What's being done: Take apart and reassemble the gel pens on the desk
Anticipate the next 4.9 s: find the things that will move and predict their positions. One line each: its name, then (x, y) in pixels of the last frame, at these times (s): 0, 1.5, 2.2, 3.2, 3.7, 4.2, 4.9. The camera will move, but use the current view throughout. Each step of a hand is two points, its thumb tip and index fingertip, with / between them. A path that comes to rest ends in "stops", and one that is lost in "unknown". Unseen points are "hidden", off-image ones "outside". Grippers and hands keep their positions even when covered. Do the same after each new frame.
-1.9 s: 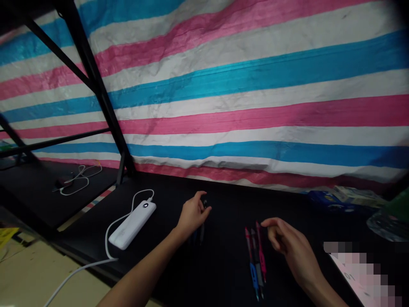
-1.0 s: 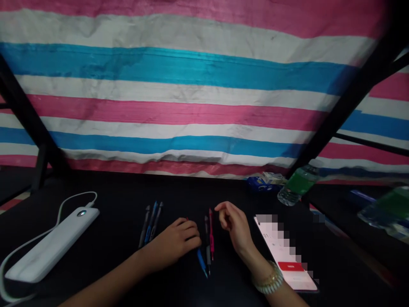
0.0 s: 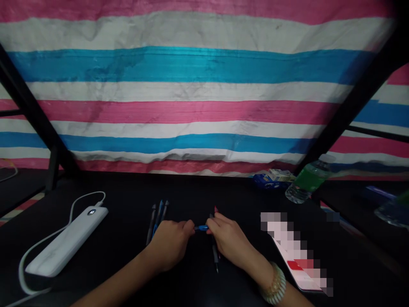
pink gel pen with blue grip: (197, 229) (198, 231) (195, 221) (196, 222) (199, 219) (201, 213) (199, 219)
left hand: (192, 229)/(189, 236) (195, 230)/(189, 237) (190, 223)/(188, 225) (190, 223)/(190, 221) (183, 221)/(188, 219) (180, 215)/(184, 214) (189, 220)/(186, 214)
right hand: (216, 228)/(210, 236) (207, 230)/(206, 234) (209, 223)/(208, 220) (209, 216)/(209, 226) (214, 220)/(216, 219) (228, 215)/(227, 213) (207, 224)/(202, 218)

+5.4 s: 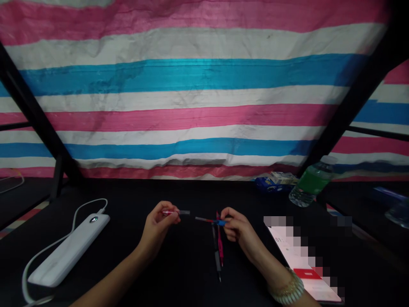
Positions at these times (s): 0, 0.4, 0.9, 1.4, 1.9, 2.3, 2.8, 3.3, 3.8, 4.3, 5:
pink gel pen with blue grip: (206, 220) (208, 217) (202, 221) (198, 223) (196, 221) (194, 220) (195, 220) (197, 227) (190, 224) (178, 226) (182, 236)
left hand: (179, 213)/(173, 209) (183, 217)/(179, 213) (185, 218)/(181, 211) (189, 225)/(184, 220) (189, 223)/(184, 220) (188, 222)/(182, 219) (188, 222)/(183, 219) (189, 228)/(185, 228) (181, 215)/(173, 199) (178, 209)/(173, 197) (184, 219)/(177, 206)
right hand: (226, 225)/(224, 220) (231, 221)/(230, 218) (226, 223)/(227, 220) (214, 223)/(212, 224) (216, 220)/(215, 229) (216, 220)/(216, 228) (215, 224)/(213, 219) (216, 220)/(220, 238) (212, 221)/(208, 241) (217, 216)/(210, 228) (216, 216)/(210, 227)

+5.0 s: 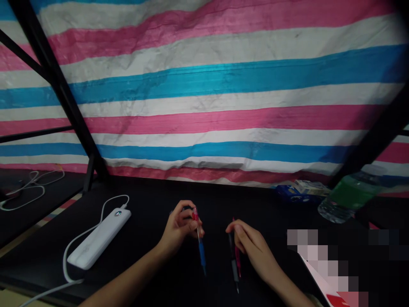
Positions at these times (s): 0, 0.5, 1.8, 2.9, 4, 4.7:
pink gel pen with blue grip: (199, 239) (188, 220) stops
black gel pen with gray grip: (233, 259) (233, 259) (233, 259) (220, 239) (211, 235) (211, 231)
left hand: (202, 222)/(194, 208) (190, 204)/(183, 193) (217, 244)/(228, 238) (215, 241)/(213, 243) (208, 235)/(205, 239) (205, 234)/(208, 231)
right hand: (234, 223)/(227, 234) (235, 223)/(228, 234) (250, 210)/(245, 217) (230, 241)/(228, 249) (226, 235)/(225, 240) (227, 236)/(226, 233)

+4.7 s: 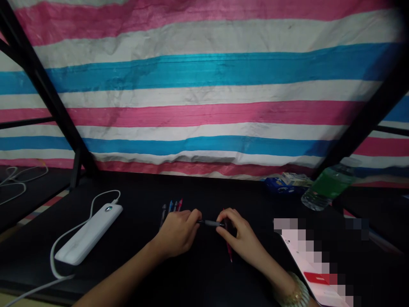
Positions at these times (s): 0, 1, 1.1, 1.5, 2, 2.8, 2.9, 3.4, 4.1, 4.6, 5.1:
black gel pen with gray grip: (203, 222) (207, 213) (209, 211) (213, 210) (211, 211) (206, 218) (205, 220) (204, 217) (204, 215) (203, 215) (200, 218)
left hand: (197, 225)/(200, 222) (187, 211)/(196, 209) (186, 209)/(195, 206) (189, 209)/(193, 198) (190, 212)/(194, 201) (198, 220)/(200, 209) (199, 222)/(200, 211) (200, 219)/(199, 209) (199, 217)/(196, 205) (199, 215)/(192, 209) (197, 216)/(191, 211)
right hand: (219, 226)/(218, 223) (230, 217)/(232, 216) (233, 216)/(234, 215) (238, 214)/(240, 213) (238, 215)/(241, 214) (222, 220)/(223, 218) (222, 218)/(225, 228) (223, 218)/(223, 223) (221, 222)/(221, 211) (221, 223)/(220, 222) (220, 220)/(230, 242)

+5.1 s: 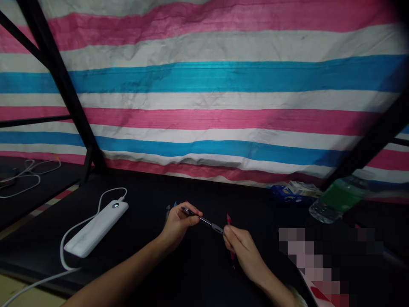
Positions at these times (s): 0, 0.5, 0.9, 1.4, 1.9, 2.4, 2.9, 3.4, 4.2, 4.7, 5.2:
black gel pen with gray grip: (205, 221) (206, 221) (196, 222) (192, 225) (185, 214) (188, 217) (186, 222) (193, 209) stops
pink gel pen with pink grip: (232, 249) (232, 249) (232, 249) (232, 249) (232, 249) (232, 249) (232, 249) (232, 249) (214, 229) (212, 229) (212, 225)
left hand: (202, 219)/(196, 213) (200, 215)/(197, 209) (196, 204)/(190, 190) (196, 205)/(193, 193) (188, 195)/(183, 185) (196, 197)/(192, 189) (194, 205)/(195, 196) (193, 205)/(199, 197) (207, 228)/(204, 233) (204, 225)/(201, 235) (201, 224)/(200, 229)
right hand: (225, 225)/(234, 248) (221, 225)/(222, 251) (234, 218)/(222, 222) (234, 216)/(225, 223) (236, 215)/(228, 222) (241, 211)/(234, 216) (236, 214)/(234, 217) (228, 227)/(240, 238) (229, 234)/(225, 240) (224, 228)/(220, 231) (224, 221)/(224, 237)

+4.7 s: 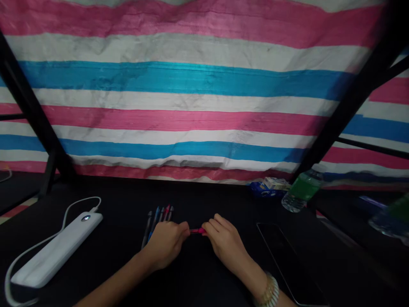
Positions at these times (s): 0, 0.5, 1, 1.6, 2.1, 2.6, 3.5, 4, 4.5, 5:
pink gel pen with pink grip: (194, 231) (193, 227) (192, 226) (192, 225) (191, 225) (195, 221) (205, 214) (198, 218) (194, 221) (192, 217)
left hand: (187, 228)/(184, 238) (184, 228)/(182, 233) (182, 226)/(181, 231) (182, 225)/(180, 231) (184, 226)/(181, 232) (180, 223)/(183, 223) (178, 214)/(175, 213) (182, 216)/(178, 214) (186, 222)/(183, 221) (184, 218)/(180, 217)
right hand: (206, 228)/(203, 232) (206, 221)/(206, 238) (204, 227)/(203, 223) (204, 227)/(206, 225) (207, 219)/(208, 231) (211, 221)/(214, 221) (225, 216)/(228, 216) (219, 218)/(222, 218) (213, 216)/(210, 228) (209, 221)/(210, 216)

